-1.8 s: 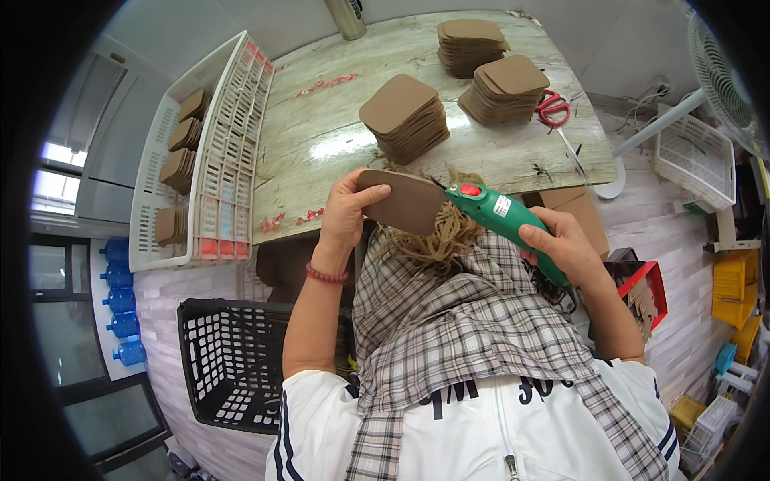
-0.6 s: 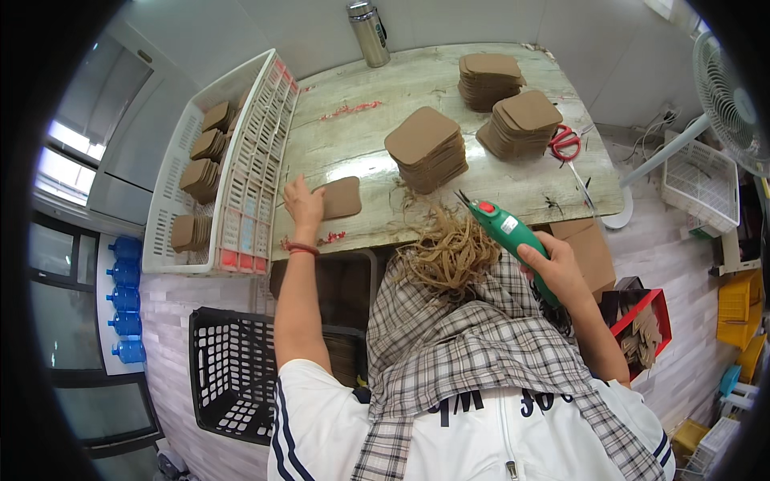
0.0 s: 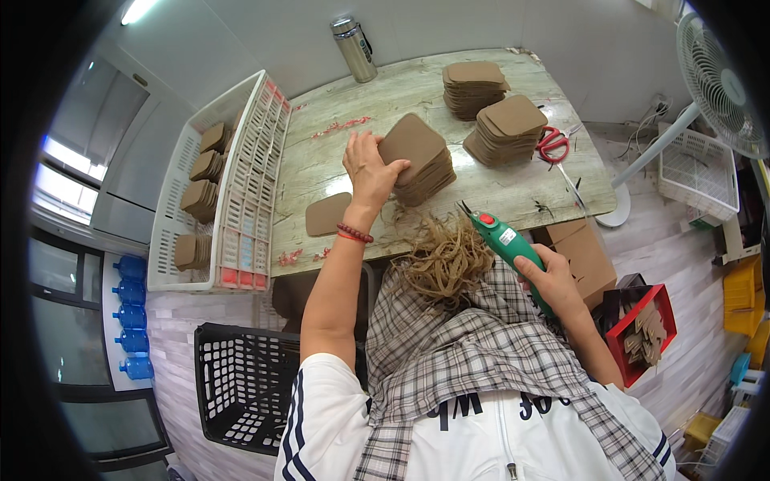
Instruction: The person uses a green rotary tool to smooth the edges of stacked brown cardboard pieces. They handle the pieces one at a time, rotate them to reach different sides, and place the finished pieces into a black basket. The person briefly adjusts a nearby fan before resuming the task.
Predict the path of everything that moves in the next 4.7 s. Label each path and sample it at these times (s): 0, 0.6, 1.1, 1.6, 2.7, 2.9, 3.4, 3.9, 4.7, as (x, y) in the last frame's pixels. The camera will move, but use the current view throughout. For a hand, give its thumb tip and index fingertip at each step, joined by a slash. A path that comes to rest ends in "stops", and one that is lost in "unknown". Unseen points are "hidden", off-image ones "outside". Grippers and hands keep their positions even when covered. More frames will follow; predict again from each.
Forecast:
green electric cutter: (511, 247) (513, 220) (520, 215) (534, 208) (523, 244) (519, 247) (508, 259) (483, 254) (506, 256)
brown cardboard piece: (411, 147) (403, 143) (433, 157) (453, 184) (424, 230) (413, 230) (421, 247) (430, 276) (330, 214)
left hand: (406, 161)/(383, 142) (407, 156)/(399, 143) (440, 172)/(427, 155) (457, 201)/(450, 182) (407, 224)/(407, 213) (399, 216)/(396, 207) (413, 231)/(413, 222) (423, 253)/(425, 246) (400, 155)/(376, 141)
right hand: (518, 260)/(517, 261) (521, 238)/(516, 235) (529, 231)/(522, 230) (546, 222)/(537, 224) (537, 259)/(529, 256) (534, 261)/(526, 259) (519, 271)/(517, 269) (495, 265)/(492, 262) (519, 269)/(516, 270)

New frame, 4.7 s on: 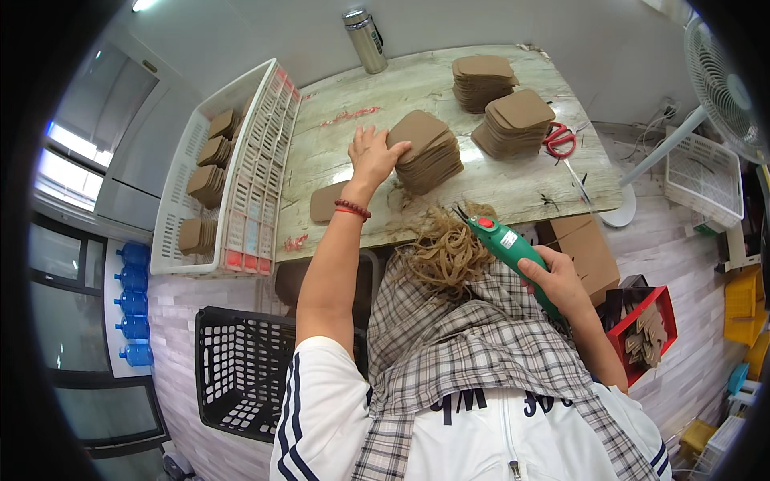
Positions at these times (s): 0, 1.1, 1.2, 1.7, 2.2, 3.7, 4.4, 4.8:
green electric cutter: (510, 249) (517, 220) (519, 217) (522, 213) (535, 204) (522, 239) (512, 246) (495, 243)
brown cardboard piece: (417, 135) (411, 145) (415, 146) (441, 156) (461, 180) (428, 222) (435, 233) (437, 259)
left hand: (406, 145)/(383, 131) (416, 154)/(406, 143) (420, 155)/(411, 144) (447, 169)/(433, 152) (463, 197)/(457, 176) (414, 225)/(414, 211) (423, 219)/(424, 209) (435, 243)/(437, 232)
right hand: (522, 262)/(519, 263) (528, 238)/(521, 237) (529, 236)/(522, 236) (534, 229)/(526, 231) (548, 218)/(539, 224) (537, 249)/(531, 252) (525, 257)/(523, 259) (506, 255)/(502, 252)

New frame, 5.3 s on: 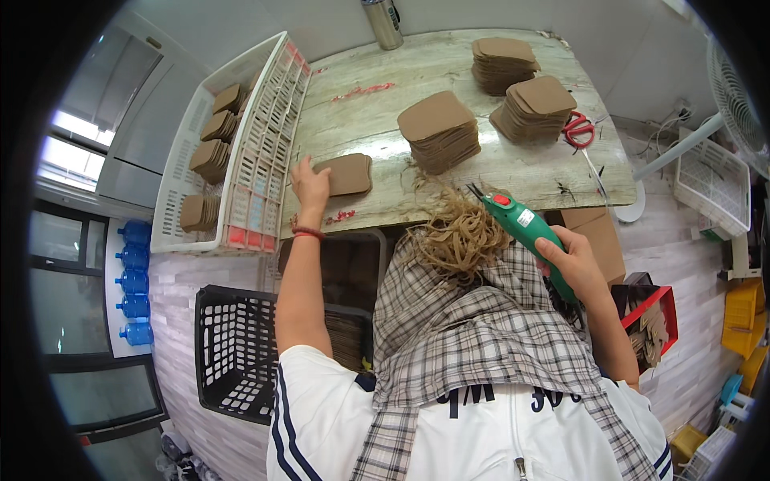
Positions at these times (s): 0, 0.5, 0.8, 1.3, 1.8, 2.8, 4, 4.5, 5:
green electric cutter: (527, 228) (530, 233) (532, 230) (534, 203) (537, 196) (547, 223) (531, 236) (513, 228) (500, 221)
brown cardboard piece: (434, 115) (437, 115) (439, 114) (438, 121) (462, 137) (466, 185) (452, 222) (446, 239) (439, 238)
left hand: (326, 164)/(316, 154) (423, 130)/(406, 108) (419, 130)/(398, 118) (432, 136)/(421, 122) (460, 151)/(447, 134) (449, 195)/(452, 171) (441, 204)/(440, 190) (443, 219)/(446, 197) (438, 222)/(442, 190)
right hand: (538, 242)/(534, 245) (541, 247)/(537, 249) (542, 245)/(538, 248) (543, 223)/(537, 222) (546, 216)/(538, 215) (561, 243)/(558, 232) (543, 249)/(539, 250) (522, 240)/(519, 242) (512, 234)/(509, 237)

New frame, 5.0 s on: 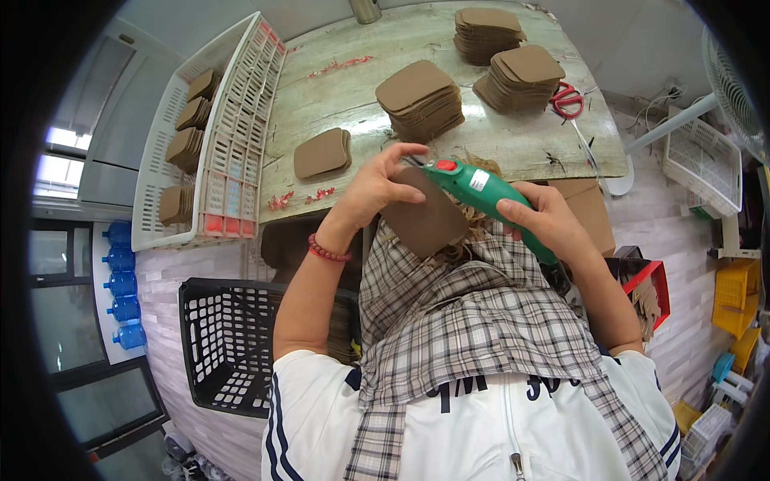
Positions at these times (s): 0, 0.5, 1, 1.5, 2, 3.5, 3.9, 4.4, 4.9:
green electric cutter: (488, 194) (496, 203) (518, 206) (520, 205) (524, 174) (543, 192) (536, 191) (538, 200) (523, 211)
brown cardboard piece: (423, 213) (377, 177) (327, 146) stops
brown cardboard piece: (413, 85) (413, 85) (413, 85) (420, 86) (416, 79) (454, 139) (468, 168) (439, 170) (444, 192)
left hand: (422, 196)/(426, 163) (357, 161)/(350, 146) (321, 133)/(299, 120) (404, 97)/(384, 82) (412, 101)/(399, 86) (434, 157)/(435, 132) (445, 183)/(451, 158) (415, 163)/(410, 150) (425, 172)/(424, 156)
right hand: (502, 208)/(498, 211) (510, 218)/(506, 218) (530, 220)/(527, 221) (529, 220)/(525, 222) (533, 195)/(526, 193) (558, 212)/(552, 203) (548, 213)/(543, 205) (553, 215)/(543, 216) (536, 226)/(532, 226)

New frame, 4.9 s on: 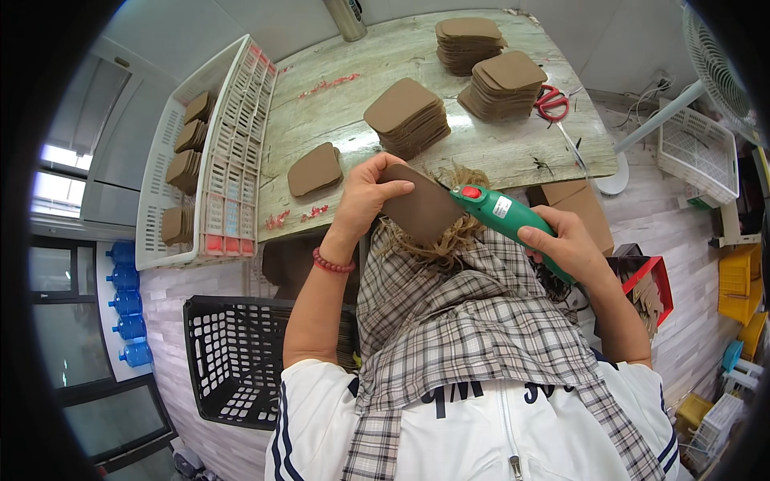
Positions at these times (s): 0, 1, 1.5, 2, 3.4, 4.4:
green electric cutter: (509, 218) (508, 200) (508, 207) (507, 188) (534, 183) (525, 200)
brown cardboard piece: (422, 206) (308, 166) stops
brown cardboard piece: (401, 105) (401, 105) (402, 104) (380, 95) (438, 145) (420, 180)
left hand: (411, 186)/(410, 171) (293, 165)/(286, 156) (394, 117)/(375, 104) (384, 111)/(372, 103) (429, 160)/(424, 137) (408, 177)/(403, 163)
right hand: (521, 232)/(520, 231) (521, 213)/(515, 216) (518, 220)/(515, 223) (519, 205)/(513, 205) (550, 200)/(542, 200) (542, 214)/(533, 217)

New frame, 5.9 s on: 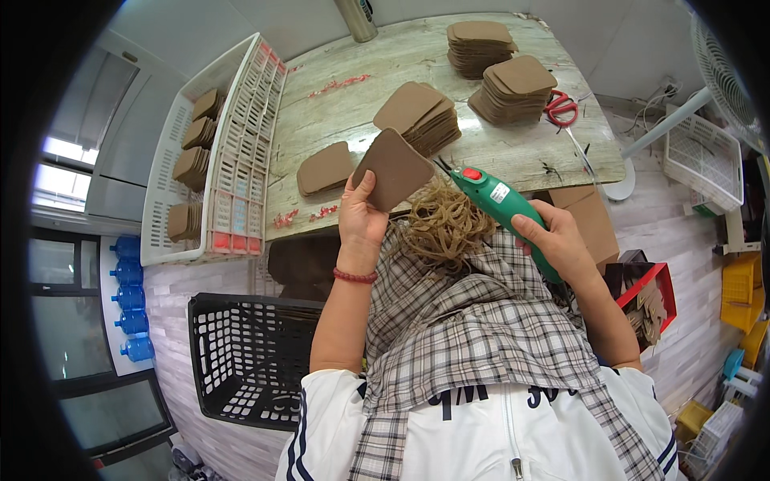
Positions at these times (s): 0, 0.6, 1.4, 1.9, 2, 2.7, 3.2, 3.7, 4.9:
green electric cutter: (503, 203) (525, 197) (519, 199) (512, 178) (510, 175) (516, 150) (525, 184) (511, 190) (496, 217)
brown cardboard piece: (392, 170) (315, 163) (321, 168) stops
brown cardboard piece: (405, 106) (405, 106) (406, 100) (397, 92) (398, 92) (423, 122) (408, 146) (425, 181) (397, 216)
left hand: (368, 172)/(366, 164) (304, 156)/(300, 152) (401, 117)/(384, 110) (401, 111)/(394, 99) (401, 110)/(396, 99) (439, 140)/(428, 122) (411, 160)/(406, 136) (427, 193)/(429, 170) (405, 195)/(402, 183)
right hand: (516, 220)/(511, 223) (536, 211)/(530, 211) (529, 213)/(524, 215) (520, 196)/(517, 196) (516, 196)/(513, 194) (525, 171)/(520, 175) (536, 205)/(534, 202) (522, 211)/(523, 208) (509, 229)/(508, 228)

